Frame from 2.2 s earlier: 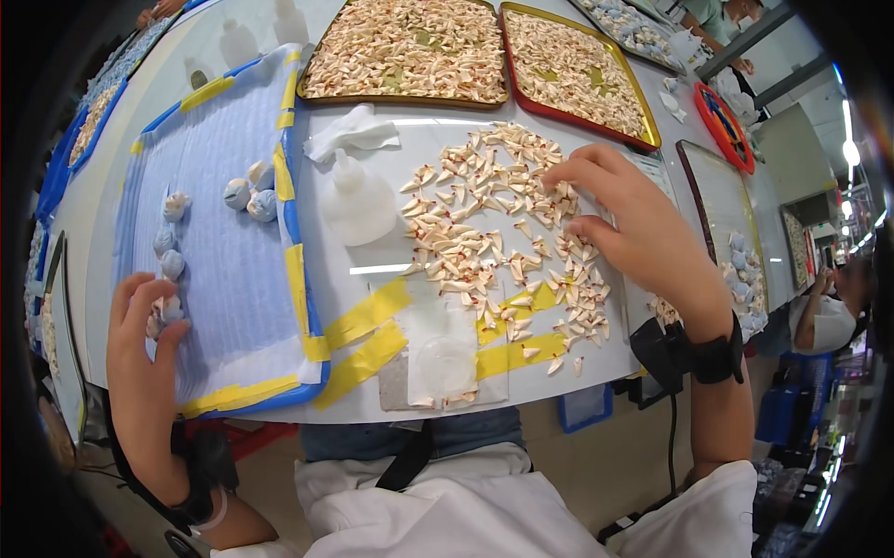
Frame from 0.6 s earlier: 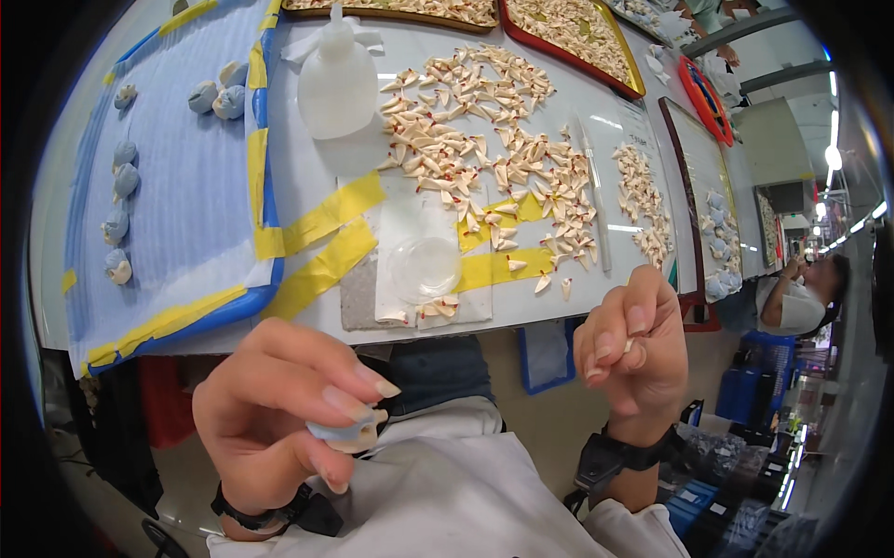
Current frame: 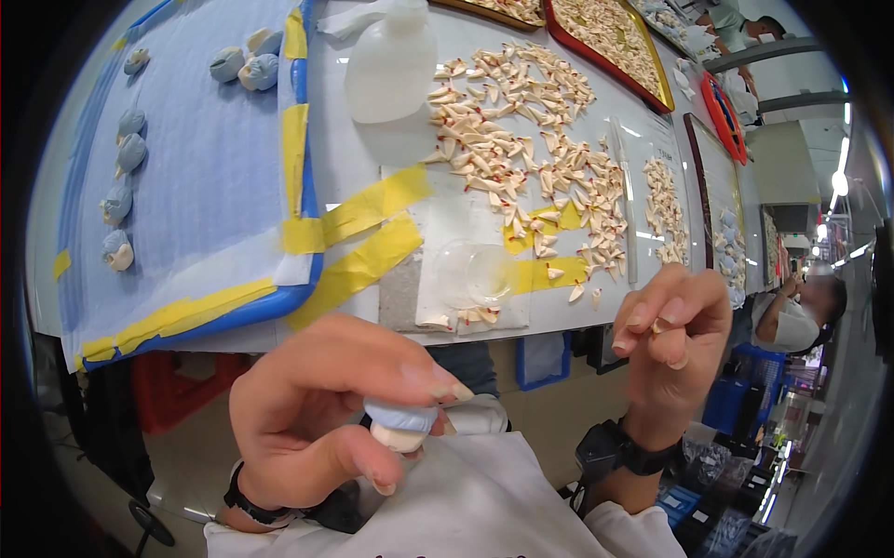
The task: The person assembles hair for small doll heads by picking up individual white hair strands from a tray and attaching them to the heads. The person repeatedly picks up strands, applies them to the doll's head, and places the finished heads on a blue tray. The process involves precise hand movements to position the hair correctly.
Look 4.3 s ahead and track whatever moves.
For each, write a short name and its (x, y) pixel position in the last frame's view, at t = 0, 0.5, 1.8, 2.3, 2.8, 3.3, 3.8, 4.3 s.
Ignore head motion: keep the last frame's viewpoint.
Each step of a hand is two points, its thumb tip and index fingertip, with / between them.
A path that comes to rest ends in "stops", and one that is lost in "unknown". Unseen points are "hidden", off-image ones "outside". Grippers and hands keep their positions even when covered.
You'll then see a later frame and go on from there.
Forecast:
blue-haired doll head: (401, 423) (381, 387) (408, 388) (432, 426) (428, 405) (436, 366) (432, 377) (411, 384)
small cream piece with red tip: (657, 328) (627, 289) (499, 283) (464, 429) (440, 422) hidden hidden hidden
left hand: (396, 496)/(407, 379) (345, 405)/(369, 337) (452, 466)/(398, 335) (466, 485)/(420, 380) (463, 462)/(414, 376) (465, 434)/(396, 333) (463, 439)/(425, 342) (451, 460)/(394, 338)
right hand: (650, 336)/(676, 312) (616, 300)/(645, 280) (538, 289)/(542, 283) (490, 418)/(493, 431) (591, 353)/(603, 343) (670, 237)/(670, 225) (664, 234)/(665, 225) (694, 233)/(695, 221)

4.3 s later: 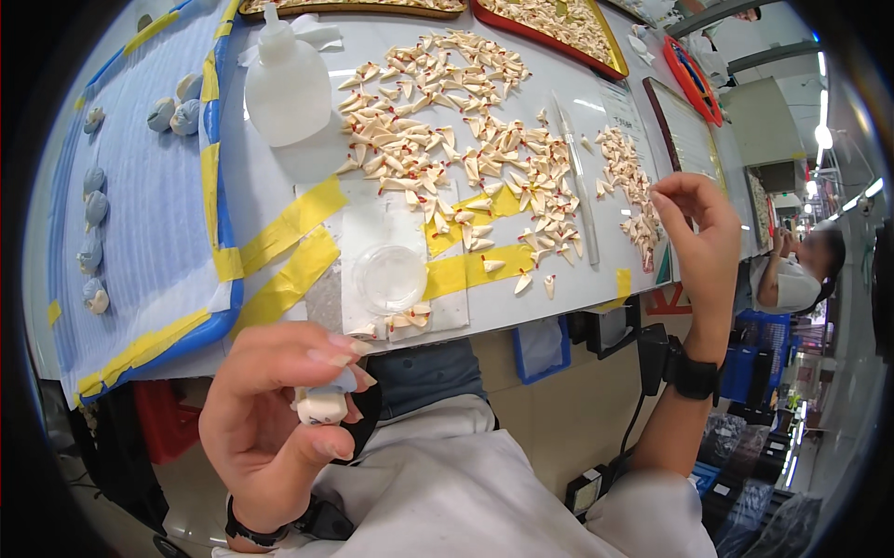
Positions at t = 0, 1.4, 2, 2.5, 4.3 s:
blue-haired doll head: (323, 396) (346, 412) (346, 408) (347, 420) (386, 459)
small cream piece with red tip: hidden (610, 160) (692, 208) (632, 245) (399, 452)
left hand: (359, 472)/(314, 351) (378, 444)/(363, 386) (369, 463)/(349, 371) (400, 485)/(344, 386) (397, 453)/(363, 419)
right hand: (664, 200)/(664, 188) (627, 164)/(625, 153) (697, 214)/(696, 197) (632, 248)/(643, 225) (409, 421)/(398, 448)

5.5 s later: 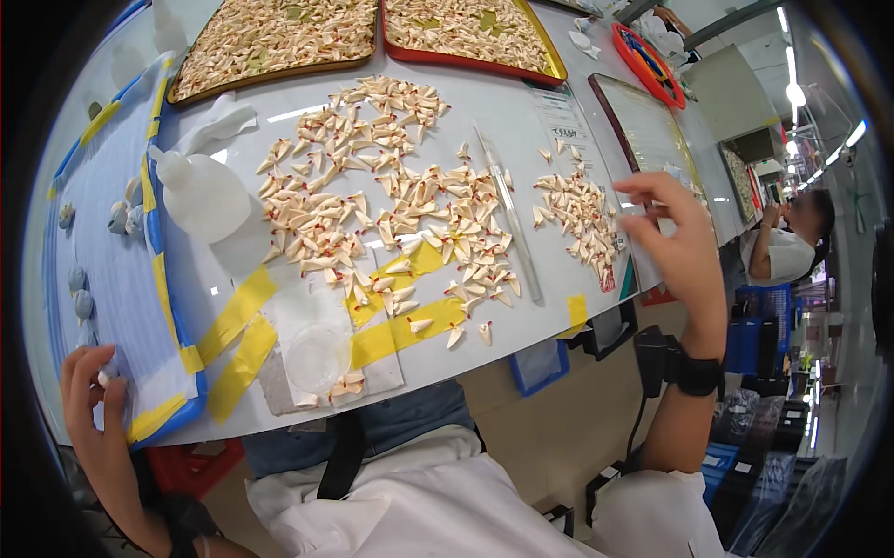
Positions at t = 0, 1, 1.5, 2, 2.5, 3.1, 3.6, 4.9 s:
blue-haired doll head: (106, 372) (228, 463) (221, 487) (222, 486) (209, 477) (223, 486) (241, 504) (228, 491)
small cream piece with red tip: hidden hidden hidden (441, 335) (347, 359) (352, 364) (336, 506) hidden
left hand: (105, 386)/(102, 358) (261, 504)/(234, 466) (299, 507)/(257, 448) (319, 522)/(262, 472) (318, 515)/(305, 475) (337, 511)/(315, 459) (341, 525)/(305, 472) (322, 531)/(251, 486)
right hand: (636, 220)/(633, 194) (638, 215)/(636, 204) (654, 345)/(644, 316) (440, 351)/(460, 316) (389, 344)/(352, 330) (375, 377)/(361, 364) (334, 519)/(351, 498) (515, 259)/(517, 236)

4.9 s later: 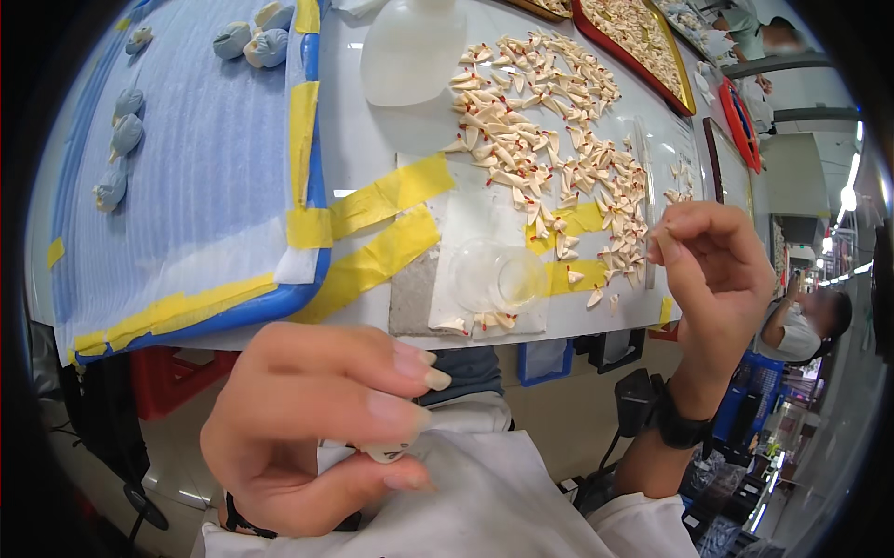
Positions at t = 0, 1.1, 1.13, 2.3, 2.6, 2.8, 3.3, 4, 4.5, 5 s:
blue-haired doll head: (383, 444) (407, 424) (411, 421) (701, 289) (738, 274) hidden hidden hidden hidden hidden
blue-haired doll head: (110, 187) (110, 187) (110, 187) (110, 187) (103, 205) (101, 210) (91, 254) (392, 430) (362, 416) (392, 444)
small cream piece with red tip: (654, 234) (524, 288) (525, 284) hidden hidden hidden hidden hidden hidden hidden
small cream piece with red tip: hidden hidden hidden hidden hidden hidden (691, 221) (584, 276) (523, 264) (550, 383)
left hand: (437, 493)/(376, 430) (429, 481)/(395, 381) (434, 486)/(398, 379) (313, 380)/(189, 251) (119, 237)/(122, 184) (93, 233)/(99, 192) (85, 283)/(78, 223) (421, 497)/(354, 372) (434, 488)/(388, 362) (456, 510)/(404, 375)
right hand: (667, 246)/(678, 228) (562, 302)/(564, 294) (559, 302)/(566, 293) (692, 292)/(704, 253) (738, 280)/(740, 263) (743, 270)/(745, 251) (705, 233)/(708, 222) (606, 285)/(618, 261) (577, 265)/(571, 246) (552, 371)/(575, 392)

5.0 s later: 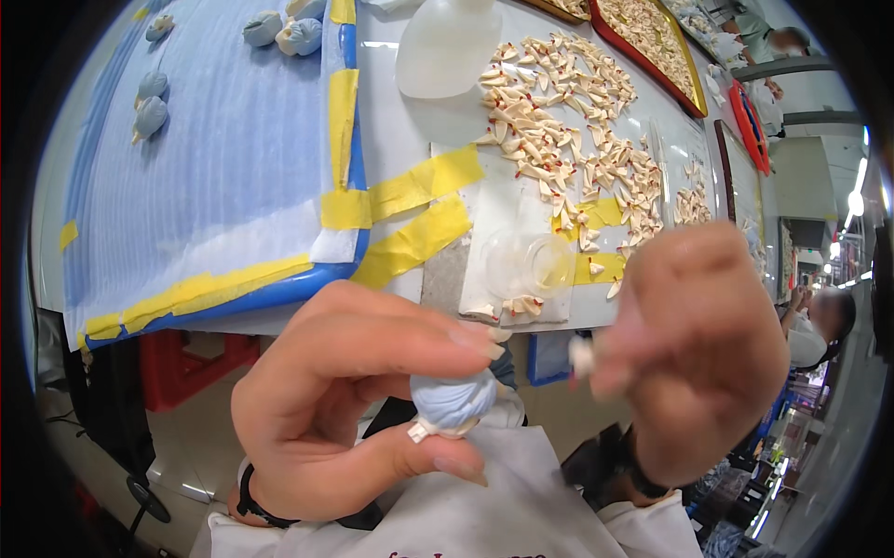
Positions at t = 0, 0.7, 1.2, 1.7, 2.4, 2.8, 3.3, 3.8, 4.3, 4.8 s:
blue-haired doll head: (451, 399) (516, 426) (443, 354) (426, 353) (436, 384) (459, 390) (440, 411) (455, 394) (477, 405) (503, 418)
small cream piece with red tip: (580, 357) (515, 424) (441, 392) (428, 384) (428, 403) (447, 399) (440, 403) (434, 405) (428, 408) (442, 422)
small cream piece with red tip: hidden hidden hidden (640, 174) (666, 216) (681, 246) (571, 260) (574, 273) (496, 407) (518, 413)
left hand: (489, 484)/(444, 349) (499, 438)/(490, 382) (449, 421)/(425, 334) (435, 410)/(409, 329) (445, 433)/(405, 344) (467, 462)/(409, 346) (467, 494)/(454, 473) (470, 454)/(452, 357) (481, 480)/(426, 367) (507, 472)/(458, 377)
right hand: (580, 348)/(605, 362) (535, 389)/(562, 414) (640, 195)/(629, 172) (659, 185)/(654, 167) (749, 249)/(743, 241) (706, 253)/(718, 237) (599, 263)/(610, 256) (582, 285)/(604, 274) (508, 393)/(537, 399) (517, 432)/(575, 386)

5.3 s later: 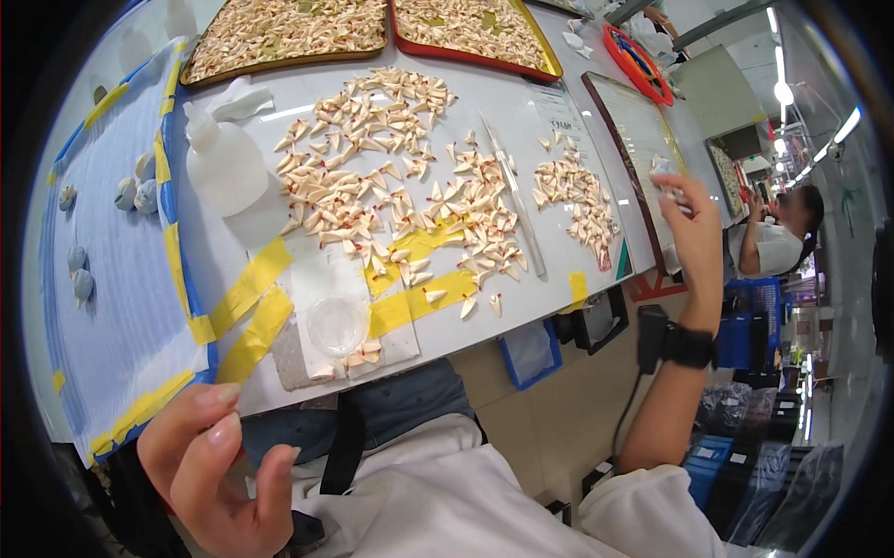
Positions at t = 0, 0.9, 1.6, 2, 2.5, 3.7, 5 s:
blue-haired doll head: (82, 286) (82, 286) (77, 326) (73, 361) (126, 398) (90, 431) (110, 460)
translucent plastic glue bottle: (225, 166) (230, 160) (467, 251) (467, 241) (471, 257) (259, 155) (217, 159)
left hand: (283, 459)/(218, 419) (92, 354)/(87, 299) (81, 332)/(76, 317) (70, 363)/(67, 340) (144, 408)/(118, 365) (100, 456)/(81, 405) (129, 481)/(105, 436)
right hand: (666, 202)/(661, 184) (268, 180)/(247, 135) (481, 291)/(472, 198) (466, 244)/(466, 184) (448, 289)/(474, 204) (384, 129)/(351, 77) (206, 197)/(220, 142)

